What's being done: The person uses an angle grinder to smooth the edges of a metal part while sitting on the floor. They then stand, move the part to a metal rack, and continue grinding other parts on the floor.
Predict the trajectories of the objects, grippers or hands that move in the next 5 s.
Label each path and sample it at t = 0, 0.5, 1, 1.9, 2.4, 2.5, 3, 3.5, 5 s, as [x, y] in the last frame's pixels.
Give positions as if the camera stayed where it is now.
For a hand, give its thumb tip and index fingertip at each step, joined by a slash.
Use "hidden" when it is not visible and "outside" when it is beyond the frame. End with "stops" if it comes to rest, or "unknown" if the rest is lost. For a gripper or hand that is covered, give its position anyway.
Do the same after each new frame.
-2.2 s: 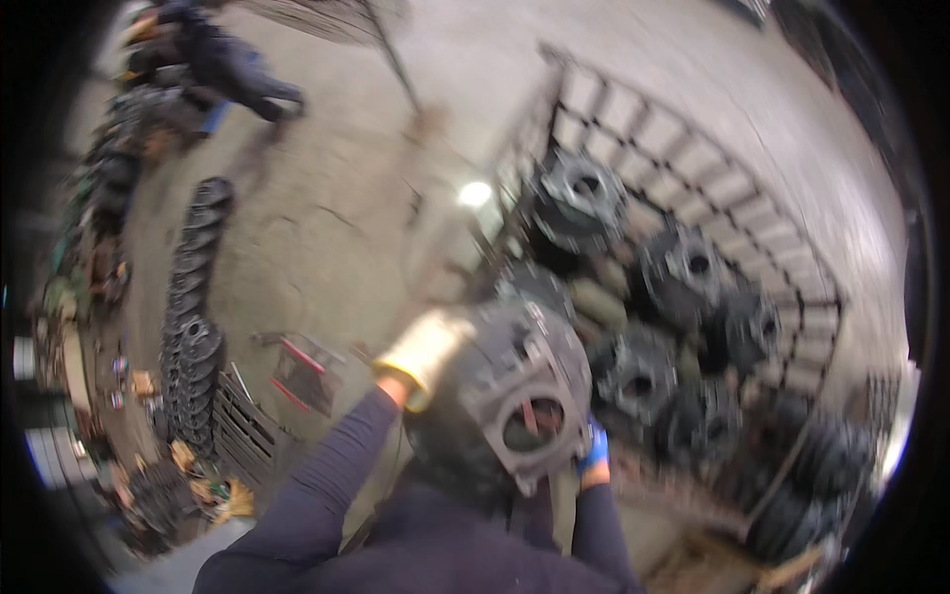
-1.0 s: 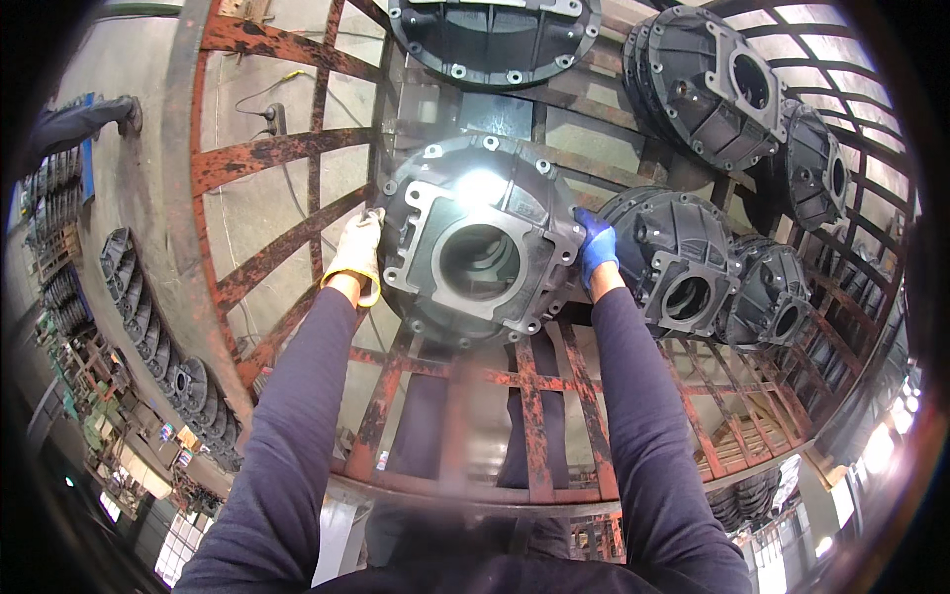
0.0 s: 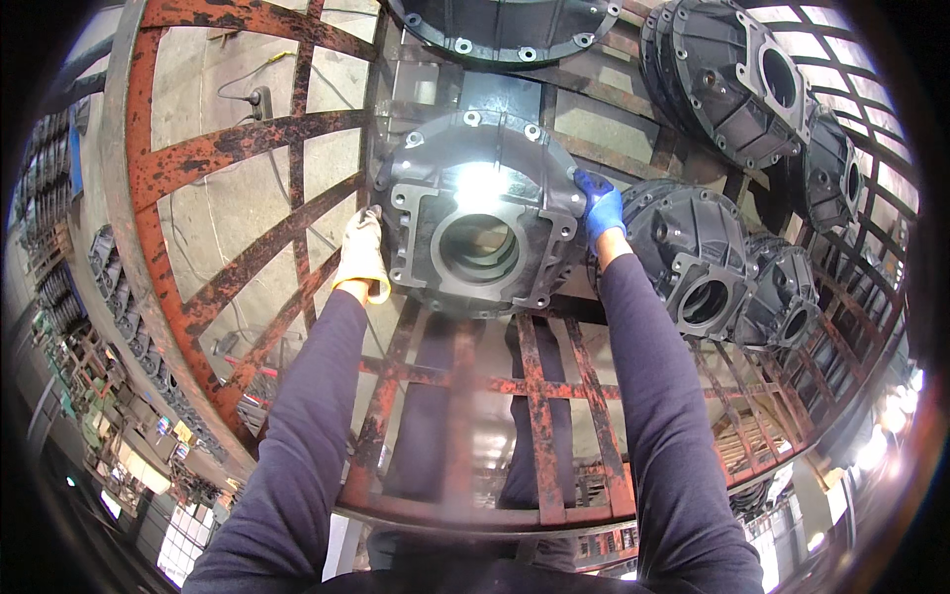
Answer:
dark gray cast bell housing: [479, 217] [478, 218] [480, 218] [480, 218] [480, 218] [480, 218] [483, 206] [483, 205] [469, 246]
left hand: [373, 208]/[379, 210] [368, 207]/[371, 200] [362, 230]/[357, 231] [377, 538]/[367, 515] [366, 518]/[328, 459] [410, 427]/[359, 346] [451, 228]/[391, 199] [452, 240]/[401, 214] [455, 513]/[455, 510]
right hand: [576, 173]/[573, 172] [582, 192]/[577, 192] [587, 247]/[583, 245] [587, 381]/[588, 363] [561, 355]/[561, 346] [552, 339]/[561, 328] [506, 234]/[571, 220] [513, 240]/[572, 219] [563, 438]/[572, 416]

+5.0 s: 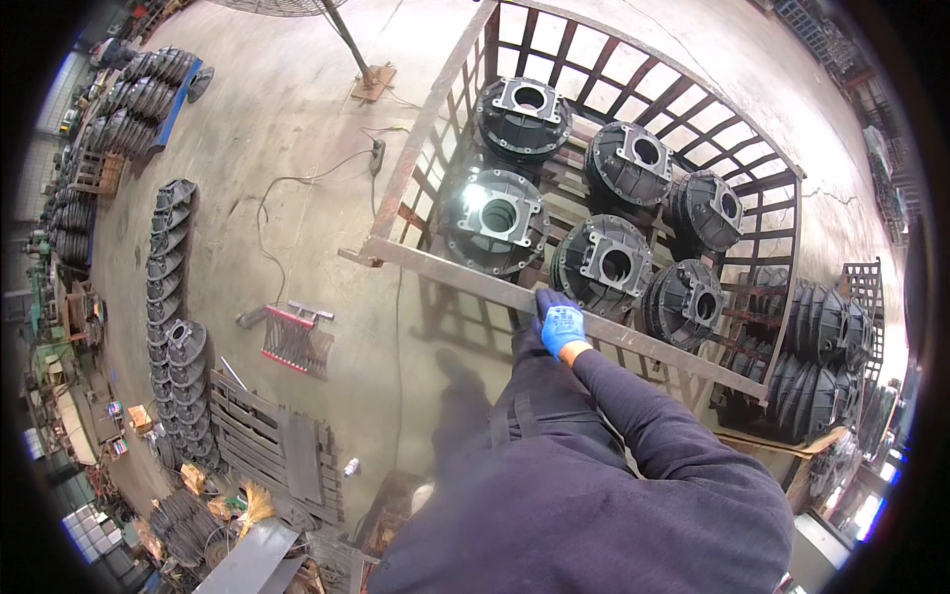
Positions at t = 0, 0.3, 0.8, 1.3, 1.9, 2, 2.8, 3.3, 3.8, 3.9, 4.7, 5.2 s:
left hand: [431, 489]/[431, 489] [389, 457]/[390, 454] [405, 466]/[403, 460] [374, 458]/[373, 452] [336, 419]/[335, 411] [312, 389]/[316, 391] [476, 223]/[447, 206] [472, 226]/[448, 211] [475, 233]/[452, 217] [474, 232]/[448, 216] [461, 230]/[453, 210] [326, 339]/[317, 333]
right hand: [538, 319]/[542, 297] [536, 316]/[550, 297] [556, 379]/[565, 374] [472, 301]/[476, 301] [492, 320]/[495, 320] [503, 325]/[506, 322] [513, 230]/[538, 234] [508, 237]/[540, 229] [507, 243]/[539, 235] [507, 243]/[538, 234] [520, 265]/[530, 265] [513, 296]/[519, 291]

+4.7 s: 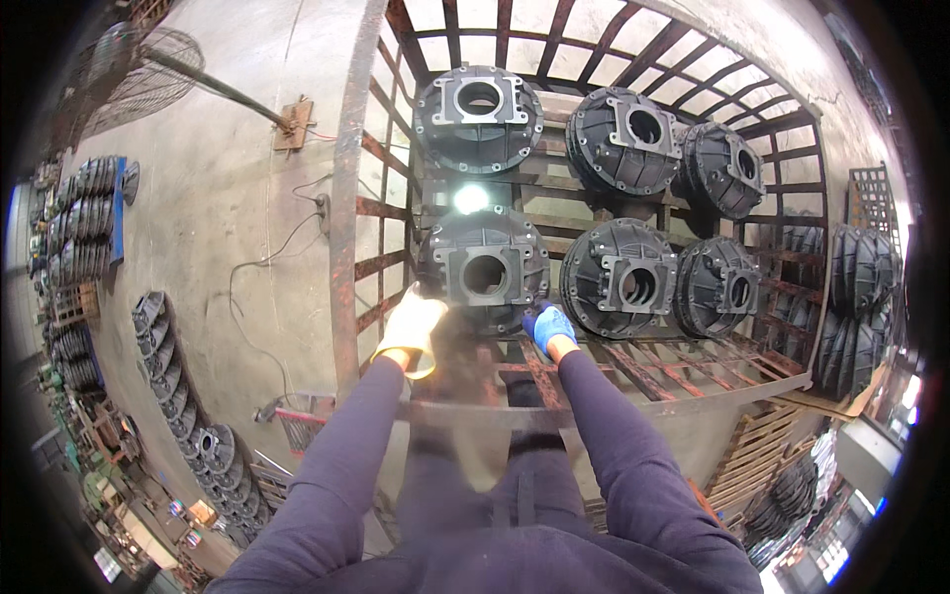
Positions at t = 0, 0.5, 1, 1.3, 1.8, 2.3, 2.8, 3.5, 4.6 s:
left hand: [445, 312]/[427, 283] [343, 497]/[332, 481] [426, 518]/[431, 516] [427, 528]/[429, 526] [503, 519]/[492, 509] [399, 545]/[398, 544] [332, 555]/[331, 551] [338, 522]/[343, 521] [158, 443]/[171, 443]
right hand: [525, 317]/[537, 308] [527, 370]/[532, 355] [531, 375]/[534, 357] [503, 345]/[509, 350] [424, 335]/[425, 337] [319, 365]/[320, 360] [304, 409]/[307, 407] [212, 440]/[216, 439] [188, 346]/[194, 346]

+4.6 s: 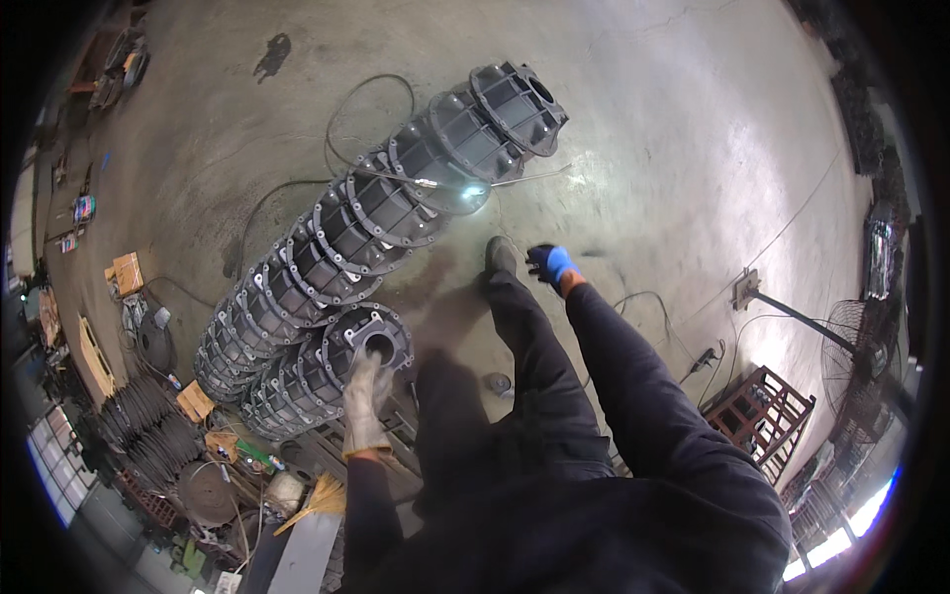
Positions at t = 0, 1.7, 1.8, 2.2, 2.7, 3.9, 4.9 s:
air blow gun with long nozzle and hose: [450, 186] [427, 174] [435, 177] [538, 120] [478, 41] [467, 34] [518, 373]
left hand: [367, 359]/[362, 349] [446, 151]/[432, 158] [455, 159]/[440, 165] [559, 126]/[545, 128] [503, 44]/[489, 44] [479, 45]/[469, 46] [489, 366]/[486, 364]
right hand: [531, 251]/[527, 252] [570, 218]/[559, 222] [580, 217]/[569, 221] [650, 225]/[639, 227] [662, 245]/[649, 247] [657, 232]/[646, 234] [527, 90]/[522, 100]

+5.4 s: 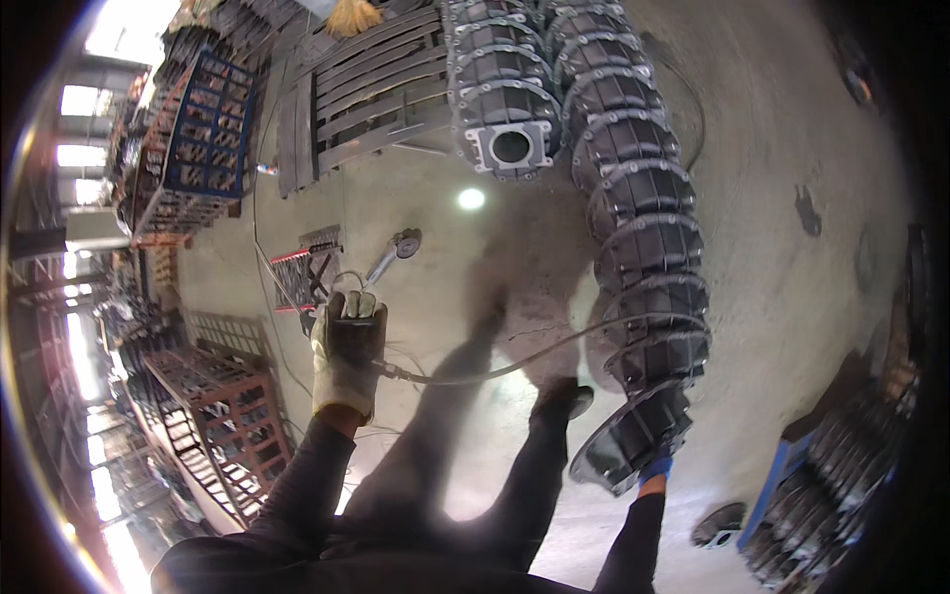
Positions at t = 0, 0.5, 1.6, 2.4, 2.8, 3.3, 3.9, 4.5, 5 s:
dark gray cast bell housing: [632, 438] [549, 297] [369, 91] [354, 87] stops
air blow gun with long nozzle and hose: [341, 336] [272, 245] [275, 150] [269, 88] [359, 67] [488, 258] [648, 336] [672, 361] [666, 364]
left hand: [354, 317]/[358, 306] [264, 227]/[278, 218] [273, 145]/[289, 145] [276, 74]/[297, 66] [386, 60]/[404, 62] [477, 274]/[482, 265] [637, 355]/[632, 342] [662, 373]/[659, 358] [658, 377]/[655, 361]
right hand: [670, 432]/[659, 422] [614, 285]/[626, 276] [399, 107]/[406, 98] [512, 206]/[529, 212] [524, 394]/[520, 389] [524, 467]/[523, 464] [443, 517]/[445, 509] [409, 500]/[412, 492] [413, 493]/[416, 484]

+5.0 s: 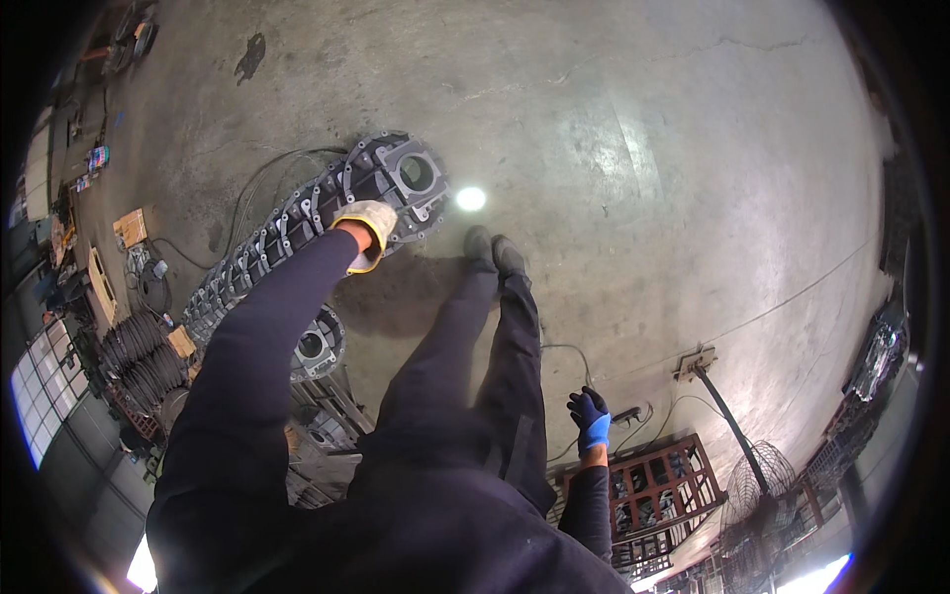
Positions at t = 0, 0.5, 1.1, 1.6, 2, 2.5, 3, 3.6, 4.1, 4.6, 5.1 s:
dark gray cast bell housing: [404, 183] [404, 183] [404, 183] [404, 183] [404, 183] [404, 183] [405, 184] [422, 217] [323, 386] [313, 449] [323, 435]
air blow gun with long nozzle and hose: [376, 215] [328, 153] [387, 145] [388, 199] [304, 247] [311, 287] [343, 405] [382, 473] [377, 505] [351, 491] [342, 474]
left hand: [386, 222]/[382, 222] [341, 153]/[338, 154] [398, 159]/[397, 155] [409, 219]/[407, 215] [302, 256]/[301, 256] [315, 276]/[319, 275] [325, 396]/[328, 393] [372, 466]/[375, 466] [368, 507]/[367, 497] [343, 492]/[343, 480] [338, 476]/[342, 461]
right hand: [586, 394]/[584, 387] [599, 393]/[598, 385] [600, 379]/[598, 371] [588, 381]/[586, 374] [594, 364]/[592, 356] [576, 259]/[574, 251] [450, 157]/[444, 161] [404, 154]/[412, 151] [311, 347]/[306, 335] [315, 424]/[312, 418] [340, 412]/[333, 407]

